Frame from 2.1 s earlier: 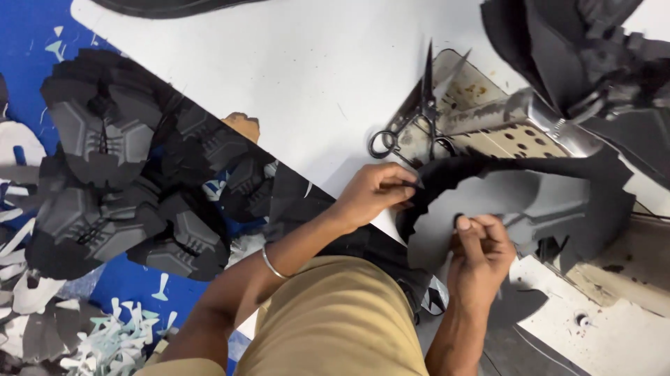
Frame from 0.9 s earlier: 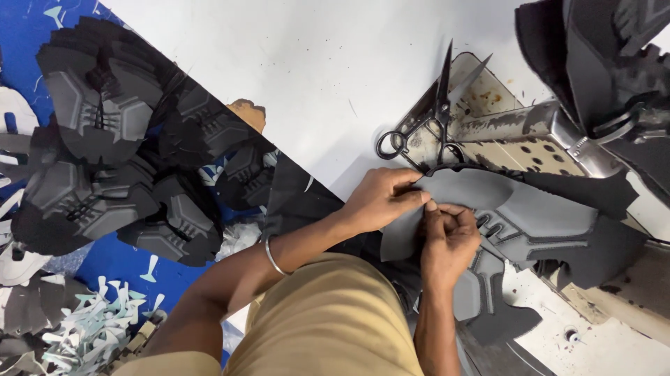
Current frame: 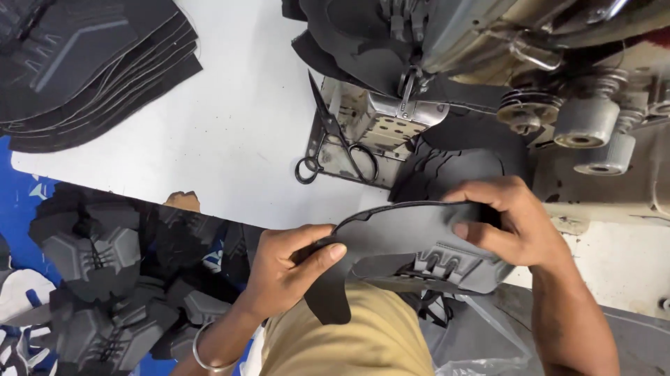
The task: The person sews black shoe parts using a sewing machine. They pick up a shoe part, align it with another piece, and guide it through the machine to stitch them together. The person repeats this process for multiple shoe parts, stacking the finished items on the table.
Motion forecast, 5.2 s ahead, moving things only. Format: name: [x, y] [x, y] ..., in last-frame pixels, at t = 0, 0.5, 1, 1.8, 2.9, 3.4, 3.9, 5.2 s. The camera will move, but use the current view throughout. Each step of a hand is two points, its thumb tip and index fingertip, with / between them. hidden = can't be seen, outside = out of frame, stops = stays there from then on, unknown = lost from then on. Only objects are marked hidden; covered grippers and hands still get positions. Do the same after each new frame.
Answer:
black and grey shoe upper: [421, 251] [409, 254] [398, 273] [384, 231] [355, 131] [360, 131] [381, 117] [380, 91]
black and grey shoe upper: [377, 42] [377, 42] [377, 42] [377, 42] [377, 42] [377, 42] [377, 42] [289, 17]
left hand: [339, 250]/[334, 234] [366, 244]/[365, 208] [362, 262]/[360, 229] [356, 218]/[382, 192] [341, 107]/[361, 75] [347, 107]/[355, 72] [354, 108]/[353, 86] [283, 104]/[278, 85]
right hand: [461, 230]/[451, 206] [456, 215]/[453, 207] [452, 233]/[451, 221] [440, 192]/[436, 177] [496, 123]/[528, 125] [378, 208]/[379, 132] [440, 187]/[393, 132] [309, 170]/[333, 135]

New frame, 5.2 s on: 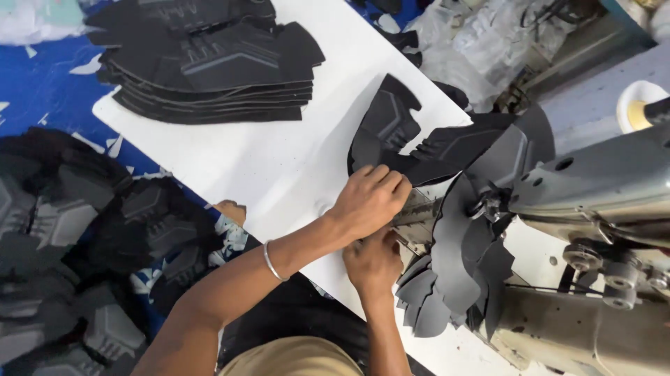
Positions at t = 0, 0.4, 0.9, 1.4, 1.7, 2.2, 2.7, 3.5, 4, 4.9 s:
black and grey shoe upper: [414, 146] [408, 151] [401, 169] [402, 273] [382, 331] [387, 325] [391, 327] [401, 338] [369, 348] [342, 337]
black scissors: hidden [366, 245] [392, 229] [376, 212] stops
left hand: [392, 195]/[398, 183] [388, 200]/[395, 189] [381, 204]/[387, 197] [373, 290]/[397, 234] [390, 260]/[386, 247] [395, 262]/[391, 253] [392, 264]/[389, 255] [394, 308]/[399, 284] [381, 311]/[364, 313] [358, 276]/[362, 286]
right hand: [349, 242]/[381, 226] [358, 254]/[366, 240] [381, 237]/[393, 223] [380, 297]/[429, 266] [439, 281]/[417, 270] [442, 294]/[427, 281] [448, 300]/[432, 284] [417, 326]/[414, 309] [388, 317]/[376, 307] [377, 285]/[362, 281]

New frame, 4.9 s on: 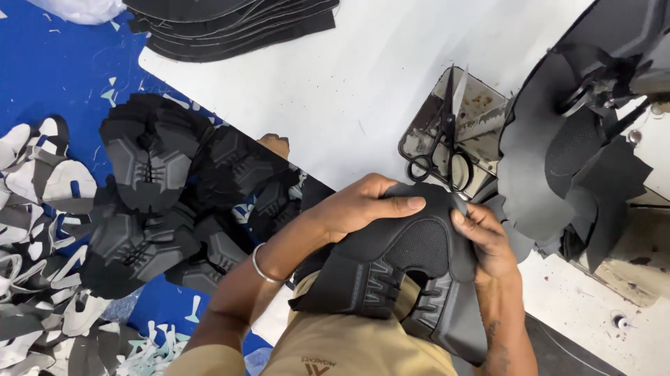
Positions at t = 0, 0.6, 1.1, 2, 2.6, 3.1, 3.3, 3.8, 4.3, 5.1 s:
black and grey shoe upper: [571, 131] [571, 131] [571, 131] [571, 131] [562, 145] [557, 143] [559, 142] [565, 140] [568, 139] [569, 143]
black and grey shoe upper: [410, 269] [416, 249] [418, 244] [345, 125] outside stops
left hand: [419, 205]/[429, 216] [393, 182]/[392, 195] [396, 180]/[382, 196] unknown
right hand: [457, 214]/[439, 210] [482, 192]/[485, 183] [476, 197]/[480, 175] [598, 289]/[642, 271] [564, 192]/[564, 147] [591, 218]/[550, 159] [592, 215]/[555, 151] [591, 212]/[562, 139] [583, 211]/[565, 132] [564, 216]/[573, 141]

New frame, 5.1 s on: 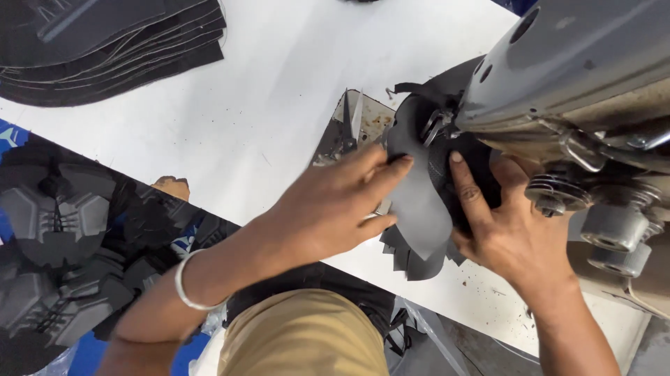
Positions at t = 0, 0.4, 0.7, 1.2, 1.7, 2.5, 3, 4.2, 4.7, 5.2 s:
black and grey shoe upper: [450, 162] [445, 166] [448, 167] [452, 166] [455, 174] [467, 180] [478, 192] [464, 220] [465, 223] [461, 219]
left hand: [391, 200]/[405, 163] [393, 182]/[407, 167] [396, 189]/[403, 174] [389, 192]/[400, 175] [388, 189]/[394, 179] [384, 188]/[396, 172] [382, 182]/[402, 161] [380, 165]/[386, 136] [389, 183]/[386, 152] [397, 182]/[408, 157]
right hand: [464, 225]/[457, 157] [460, 221]/[462, 150] [461, 225]/[464, 151] [449, 242]/[461, 154] [432, 240]/[456, 156] [388, 228]/[454, 159] [372, 222]/[456, 164] [425, 232]/[461, 200] [430, 234]/[455, 203] [433, 231]/[461, 202]

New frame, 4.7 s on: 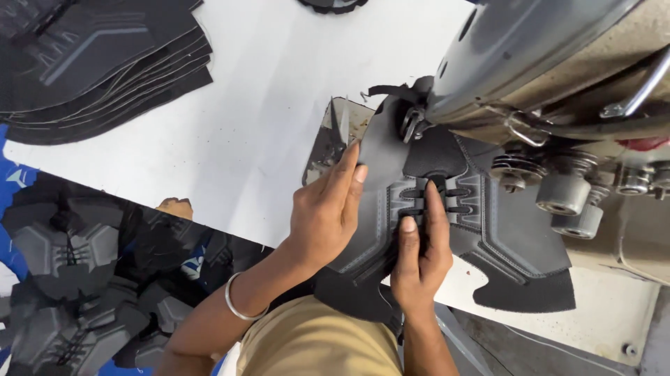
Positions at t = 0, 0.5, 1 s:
black and grey shoe upper: [440, 204] [434, 200] [440, 177]
left hand: [362, 172]/[356, 143] [369, 170]/[376, 146] [380, 140]/[383, 114]
right hand: [410, 219]/[432, 187] [412, 215]/[437, 185] [430, 179]/[446, 149]

